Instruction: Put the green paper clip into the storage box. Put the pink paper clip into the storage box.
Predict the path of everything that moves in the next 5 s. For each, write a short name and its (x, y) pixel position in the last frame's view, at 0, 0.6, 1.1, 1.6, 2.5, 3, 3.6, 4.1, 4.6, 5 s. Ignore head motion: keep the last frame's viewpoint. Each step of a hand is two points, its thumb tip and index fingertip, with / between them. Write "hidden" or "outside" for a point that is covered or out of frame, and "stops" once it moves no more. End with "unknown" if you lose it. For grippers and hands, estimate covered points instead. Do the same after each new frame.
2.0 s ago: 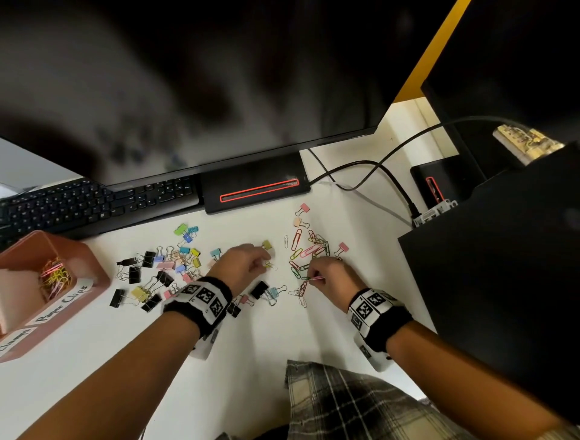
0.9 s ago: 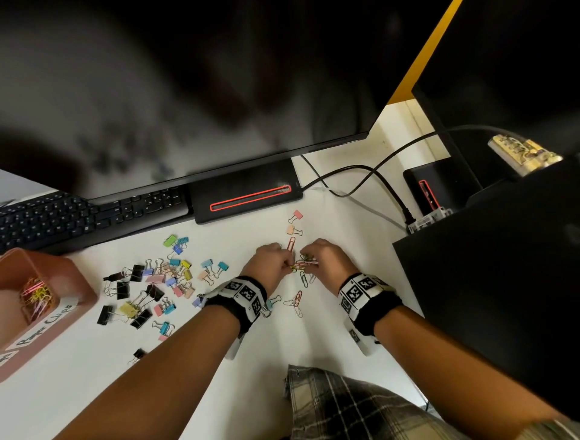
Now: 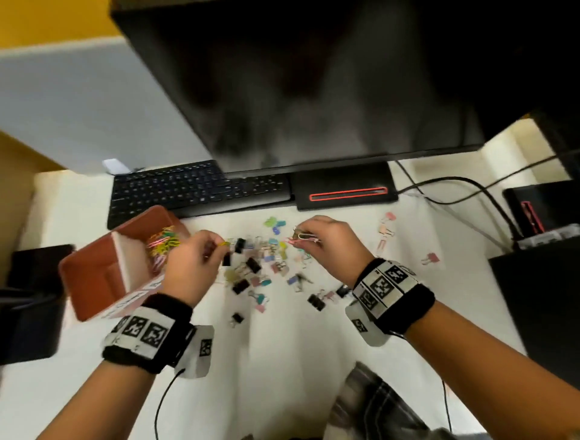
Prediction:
large pink paper clip: (382, 246) (382, 246) (382, 246) (382, 246) (383, 244) (377, 249) (369, 246) (351, 244) (297, 253) (349, 324)
green paper clip: hidden (391, 278) (391, 278) (391, 278) (391, 278) (381, 275) (387, 295) (370, 292) (369, 294) (374, 298)
bunch of colored paper clips: (304, 238) (148, 242) hidden hidden hidden hidden hidden hidden hidden hidden
left hand: (229, 247)/(226, 248) (138, 249)/(141, 233) (342, 283)/(340, 264) (388, 297)/(386, 283) (379, 248)/(371, 241) (365, 242)/(367, 241) (357, 244)/(363, 240) (340, 245)/(344, 243) (290, 257)/(293, 252) (341, 322)/(348, 282)
right hand: (297, 243)/(297, 237) (156, 243)/(155, 231) (401, 301)/(400, 283) (415, 305)/(414, 300) (406, 276)/(403, 276) (389, 276)/(382, 275) (391, 298)/(387, 296) (374, 292)/(371, 292) (375, 296)/(370, 289) (380, 299)/(378, 298)

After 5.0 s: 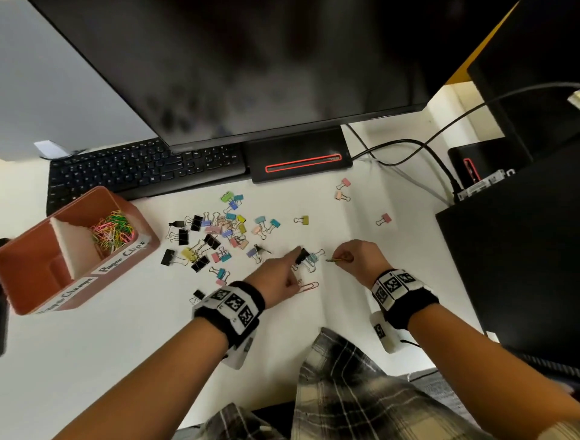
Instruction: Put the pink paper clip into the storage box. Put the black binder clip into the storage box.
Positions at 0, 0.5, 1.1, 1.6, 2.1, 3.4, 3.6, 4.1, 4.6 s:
large pink paper clip: (308, 287) (270, 279) (261, 266) (281, 262) (266, 270) (232, 271) (165, 258) (71, 229) hidden
green paper clip: (332, 260) (312, 273) (317, 248) (328, 247) (310, 235) (306, 255) (300, 246) (85, 222) hidden
black binder clip: (270, 268) (261, 265) (259, 264) (259, 263) (259, 263) (244, 272) stops
light blue binder clip: (313, 259) (310, 258) (325, 239) (336, 223) (349, 205) stops
left hand: (300, 285)/(305, 247) (264, 279)/(266, 253) (254, 271)/(255, 255) (272, 266)/(274, 253) (259, 274)/(260, 264) (226, 278)/(227, 271) (172, 263)/(173, 258) (67, 233)/(68, 221) (187, 280)/(183, 240)
right hand: (337, 261)/(335, 260) (317, 274)/(314, 273) (324, 248)/(321, 246) (333, 248)/(332, 246) (317, 235)/(315, 236) (314, 251)/(313, 252) (306, 247)/(308, 249) (97, 227)/(95, 219) (203, 272)/(203, 230)

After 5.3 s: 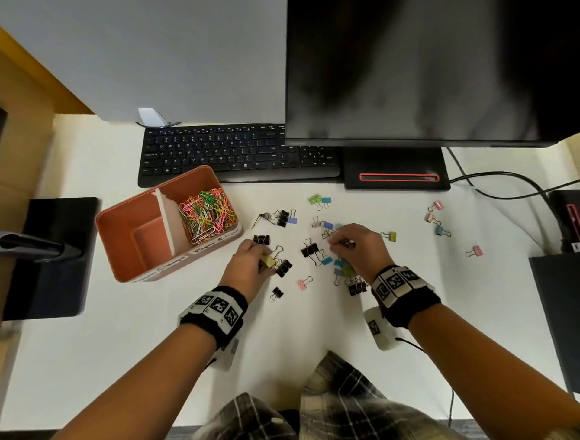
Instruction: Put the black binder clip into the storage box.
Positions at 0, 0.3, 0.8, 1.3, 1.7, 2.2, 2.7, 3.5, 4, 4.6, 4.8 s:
yellow binder clip: (268, 260) (243, 252) (135, 230) (140, 232) (140, 232) (140, 232) (140, 232) (140, 232) (140, 232) hidden hidden
black binder clip: (262, 239) (262, 239) hidden hidden hidden (222, 251) (131, 228) hidden hidden hidden hidden
black binder clip: (284, 268) (284, 268) (284, 268) (284, 268) (284, 268) (284, 268) (279, 272) (273, 278) (259, 274) (122, 231) hidden
black binder clip: (283, 218) (283, 218) (283, 218) (283, 218) (283, 218) (283, 218) (283, 218) (283, 218) (287, 230) (135, 229) hidden
left hand: (273, 270)/(270, 252) (250, 265)/(245, 246) (125, 244)/(116, 213) (278, 257)/(276, 212) (267, 246)/(279, 219) (216, 243)/(223, 225) (121, 238)/(138, 217) (274, 289)/(284, 264) (264, 281)/(269, 269) (112, 231)/(125, 219) (130, 233)/(145, 219)
right hand: (333, 245)/(331, 243) (315, 239)/(313, 235) (141, 223)/(141, 211) (309, 229)/(308, 196) (310, 230)/(306, 227) (274, 228)/(271, 229) (170, 238)/(171, 231) (311, 261)/(304, 242) (289, 236)/(286, 228) (128, 248)/(124, 215) (169, 252)/(173, 210)

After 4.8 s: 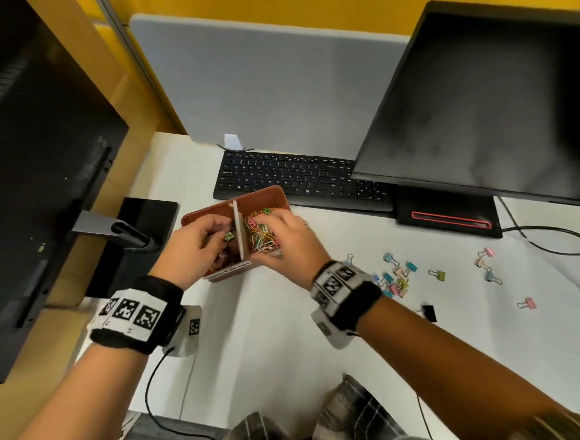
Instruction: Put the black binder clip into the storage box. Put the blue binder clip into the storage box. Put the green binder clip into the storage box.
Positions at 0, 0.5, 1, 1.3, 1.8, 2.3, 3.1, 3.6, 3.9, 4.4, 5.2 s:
black binder clip: (429, 313) (429, 313) (429, 313) (429, 313) (429, 313) (429, 313) (429, 313) (429, 313) (423, 309) (415, 303) (299, 250)
black binder clip: hidden (406, 330) (406, 330) (406, 330) (406, 330) (406, 330) (406, 330) (406, 330) (405, 321) (401, 304) (282, 257)
blue binder clip: hidden hidden (402, 281) (402, 281) (402, 281) (402, 281) (402, 281) (402, 281) (401, 255) (393, 269) (243, 239)
teal binder clip: hidden hidden (411, 290) (411, 290) (395, 302) (371, 290) hidden hidden hidden hidden hidden
left hand: (219, 234)/(234, 224) (362, 323)/(363, 263) (345, 291)/(350, 285) (342, 287)/(345, 280) (354, 317)/(359, 304) (332, 300)/(335, 289) (207, 212)/(212, 227) (366, 287)/(359, 256) (376, 289)/(378, 266) (355, 282)/(357, 276) (234, 240)/(232, 232)
right hand: (250, 255)/(256, 220) (388, 319)/(399, 261) (375, 287)/(372, 280) (379, 282)/(376, 278) (382, 297)/(373, 282) (377, 296)/(372, 290) (225, 239)/(223, 217) (420, 341)/(431, 286) (404, 326)/(406, 295) (406, 309)/(407, 300) (292, 261)/(293, 253)

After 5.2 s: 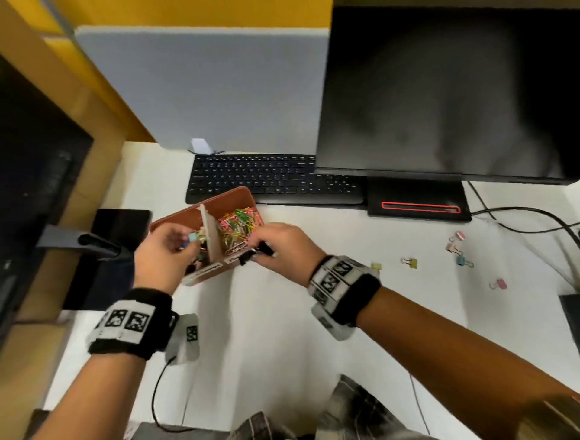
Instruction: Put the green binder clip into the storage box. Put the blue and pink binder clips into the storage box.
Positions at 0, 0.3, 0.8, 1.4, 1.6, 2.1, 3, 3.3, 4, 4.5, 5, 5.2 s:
teal binder clip: (359, 287) (359, 287) (359, 287) (345, 276) (343, 278) (353, 284) (186, 252) hidden hidden hidden hidden hidden
green binder clip: (369, 291) (369, 291) (369, 291) (369, 291) (369, 291) (369, 291) (198, 242) hidden hidden hidden hidden hidden
small pink binder clip: hidden hidden (374, 272) (386, 275) (386, 272) (398, 285) (245, 246) hidden hidden hidden hidden hidden
olive-yellow binder clip: (411, 263) (411, 263) (411, 263) (411, 263) (411, 263) (411, 263) (411, 263) (411, 263) (413, 263) (426, 260) (435, 251) (424, 249)
peach binder clip: (451, 247) (451, 247) (451, 247) (451, 247) (451, 247) (451, 247) (451, 247) (451, 247) (451, 247) (451, 247) (446, 249) (434, 246)
left hand: (199, 243)/(196, 235) (163, 233)/(170, 222) (347, 297)/(355, 254) (349, 286)/(350, 273) (348, 288)/(345, 279) (362, 295)/(367, 269) (212, 252)/(202, 240) (174, 222)/(184, 221) (422, 272)/(426, 254) (436, 265)/(444, 250) (447, 255)/(447, 250) (437, 254)/(437, 242)
right hand: (256, 260)/(257, 252) (197, 251)/(200, 223) (393, 314)/(391, 289) (389, 289)/(374, 263) (378, 280)/(369, 271) (386, 296)/(385, 289) (239, 257)/(240, 251) (194, 248)/(192, 227) (493, 297)/(493, 279) (472, 276)/(469, 256) (463, 266)/(459, 262) (461, 267)/(456, 253)

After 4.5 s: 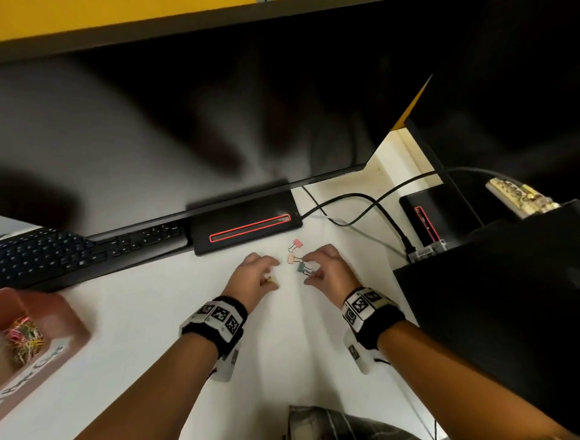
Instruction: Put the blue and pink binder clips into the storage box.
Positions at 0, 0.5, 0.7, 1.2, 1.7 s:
olive-yellow binder clip: (270, 280) (280, 265) (269, 267) (247, 280) (101, 361)
pink binder clip: (297, 243) (297, 243) (297, 243) (298, 247) (187, 329)
peach binder clip: (292, 259) (286, 262) (274, 263) (251, 276) (103, 356)
light blue binder clip: (303, 269) (298, 271) (300, 274) (295, 250) (198, 321)
left hand: (274, 286)/(278, 268) (286, 269)/(285, 264) (276, 272)/(274, 259) (258, 284)/(250, 280) (118, 360)/(105, 365)
right hand: (310, 284)/(303, 264) (301, 276)/(296, 274) (300, 278)/(294, 264) (293, 256)/(293, 248) (184, 342)/(186, 331)

